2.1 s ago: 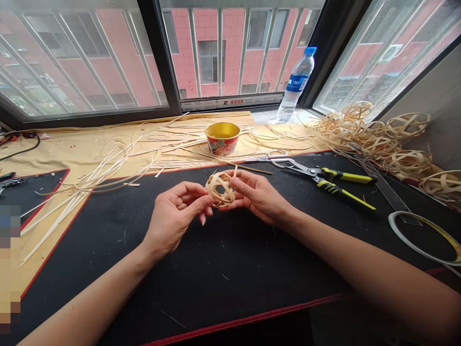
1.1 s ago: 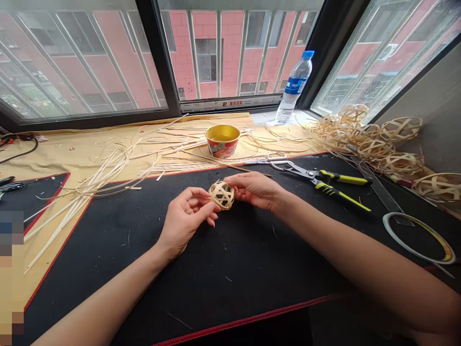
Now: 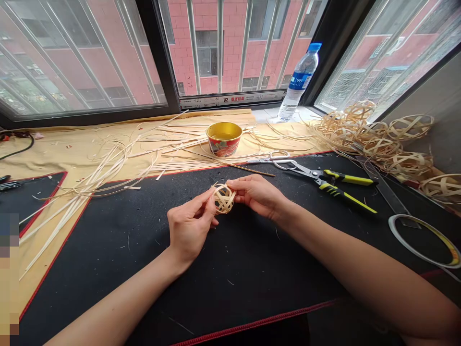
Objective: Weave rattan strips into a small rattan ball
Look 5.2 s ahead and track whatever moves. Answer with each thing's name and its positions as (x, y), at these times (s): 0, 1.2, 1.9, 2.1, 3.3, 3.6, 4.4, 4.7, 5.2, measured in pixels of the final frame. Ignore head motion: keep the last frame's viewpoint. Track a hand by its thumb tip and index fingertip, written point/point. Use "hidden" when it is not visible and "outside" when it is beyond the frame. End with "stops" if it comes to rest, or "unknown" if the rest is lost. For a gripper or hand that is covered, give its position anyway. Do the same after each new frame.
small woven rattan ball: (223, 199) (223, 196) (213, 204) (214, 209) (210, 207) (216, 213) (218, 215) (218, 214) (216, 197)
left hand: (218, 199)/(220, 188) (218, 205)/(218, 189) (212, 193)/(204, 190) (219, 203)/(206, 197) (212, 195)/(210, 197) (214, 197)/(215, 201) (213, 194)/(226, 205) (215, 191)/(224, 209) (205, 190)/(202, 188)
right hand: (223, 184)/(225, 190) (227, 182)/(222, 187) (219, 189)/(223, 193) (217, 198)/(220, 199) (223, 214)/(223, 213) (221, 211)/(224, 209) (224, 201)/(234, 206) (223, 202)/(232, 204) (222, 188)/(229, 194)

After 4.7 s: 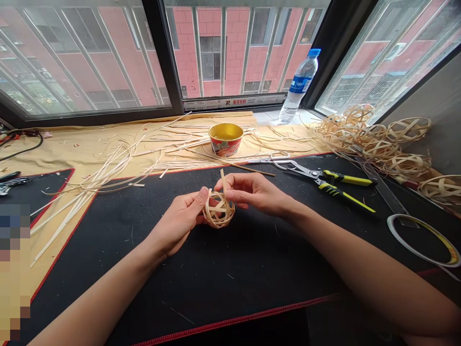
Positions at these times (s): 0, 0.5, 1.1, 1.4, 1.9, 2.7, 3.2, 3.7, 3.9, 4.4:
small woven rattan ball: (219, 209) (218, 193) (215, 189) (211, 185) (215, 186) (217, 181) (216, 180) (210, 186) (210, 186) (201, 180)
left hand: (216, 186)/(224, 204) (207, 185)/(204, 185) (220, 197)/(218, 197) (218, 198)/(217, 199) (218, 197)/(220, 200) (218, 200)/(224, 194) (218, 199)/(221, 192) (219, 197)/(217, 195) (220, 199)/(218, 201) (210, 194)/(212, 194)
right hand: (224, 196)/(232, 199) (223, 183)/(230, 190) (219, 190)/(228, 192) (227, 179)/(229, 184) (229, 179)/(232, 182) (237, 169)/(235, 175) (235, 170)/(235, 172) (231, 183)/(231, 187) (232, 190)/(234, 187) (227, 184)/(234, 184)

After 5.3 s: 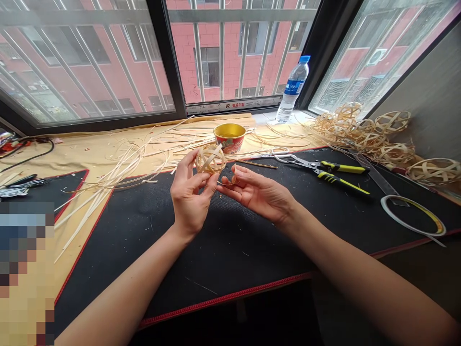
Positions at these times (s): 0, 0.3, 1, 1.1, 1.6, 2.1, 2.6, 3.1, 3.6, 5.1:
small woven rattan ball: (210, 161) (214, 162) (224, 180) (226, 184) (229, 188) (225, 190) (227, 186) stops
left hand: (218, 175)/(220, 176) (223, 176)/(223, 175) (226, 189)/(224, 173) (227, 187)/(222, 175) (228, 184)/(223, 184) (223, 186)/(220, 191) (228, 191)/(223, 195) (228, 190)/(224, 196) (228, 189)/(224, 194) (234, 188)/(222, 197)
right hand: (234, 173)/(235, 168) (238, 166)/(241, 165) (243, 166)/(248, 166) (243, 169)/(249, 165) (232, 189)/(228, 178) (229, 187)/(229, 182) (233, 179)/(233, 180) (233, 173)/(233, 185) (229, 191)/(232, 180) (230, 190)/(231, 182)

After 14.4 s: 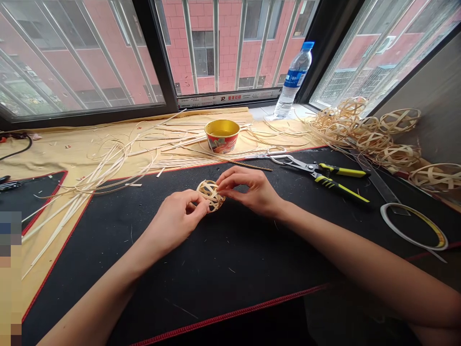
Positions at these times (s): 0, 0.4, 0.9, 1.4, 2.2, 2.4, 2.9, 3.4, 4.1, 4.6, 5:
left hand: (214, 202)/(206, 219) (213, 202)/(204, 218) (213, 204)/(207, 218) (212, 207)/(210, 217) (212, 199)/(205, 216) (209, 199)/(203, 216) (206, 195)/(203, 199) (205, 190)/(201, 186) (205, 187)/(200, 184) (204, 189)/(204, 187) (201, 189)/(204, 188)
right hand: (220, 192)/(218, 194) (217, 196)/(219, 191) (222, 198)/(224, 196) (222, 203)/(221, 192) (220, 196)/(216, 194) (220, 197)/(216, 196) (220, 193)/(214, 189) stops

